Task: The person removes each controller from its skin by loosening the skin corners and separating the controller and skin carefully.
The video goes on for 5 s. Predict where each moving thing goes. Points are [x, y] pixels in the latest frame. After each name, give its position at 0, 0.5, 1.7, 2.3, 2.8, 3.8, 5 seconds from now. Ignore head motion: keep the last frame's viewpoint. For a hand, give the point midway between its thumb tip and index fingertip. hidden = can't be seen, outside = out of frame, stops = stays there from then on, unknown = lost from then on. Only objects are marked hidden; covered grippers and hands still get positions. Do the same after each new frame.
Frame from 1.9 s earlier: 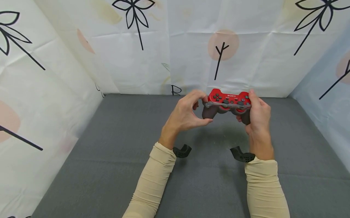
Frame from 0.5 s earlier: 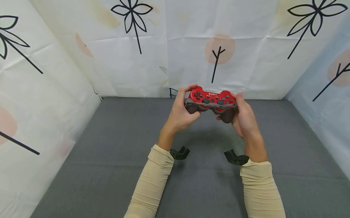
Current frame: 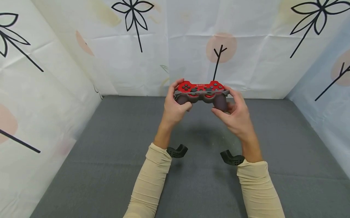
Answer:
red game controller: [201, 92] [203, 95] [202, 93] [211, 90] [210, 96] [204, 110] [206, 115]
gray silicone controller skin: [201, 97] [202, 99] [202, 98] [211, 94] [211, 98] [204, 112] [206, 118]
left hand: [185, 92] [187, 95] [189, 92] [195, 94] [195, 101] [191, 113] [190, 119]
right hand: [217, 99] [221, 105] [219, 101] [229, 95] [226, 100] [217, 114] [220, 117]

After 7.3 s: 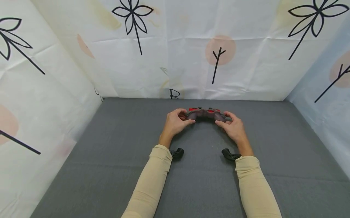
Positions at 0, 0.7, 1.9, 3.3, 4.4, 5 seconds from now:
right hand: [220, 116] [219, 120] [219, 119] [218, 121] stops

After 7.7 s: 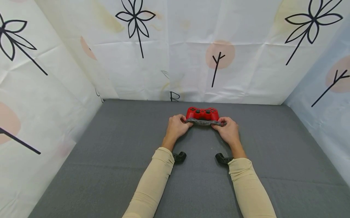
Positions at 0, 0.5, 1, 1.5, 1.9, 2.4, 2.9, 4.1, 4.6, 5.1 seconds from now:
left hand: [189, 124] [189, 124] [191, 124] [192, 124] [192, 123] [194, 119] [195, 112] [194, 106] stops
right hand: [215, 125] [214, 125] [214, 125] [213, 125] [211, 126] [210, 120] [212, 115] [215, 115] [214, 117] [215, 114]

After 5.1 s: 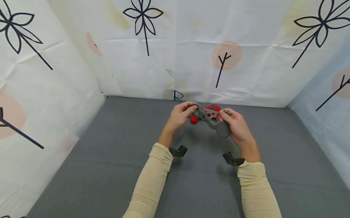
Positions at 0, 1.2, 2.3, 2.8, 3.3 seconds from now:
gray silicone controller skin: [211, 117] [214, 119] [211, 119] [209, 128] [209, 131]
left hand: [198, 107] [202, 110] [196, 109] [196, 123] [195, 127]
right hand: [220, 114] [225, 112] [226, 112] [222, 124] [222, 127]

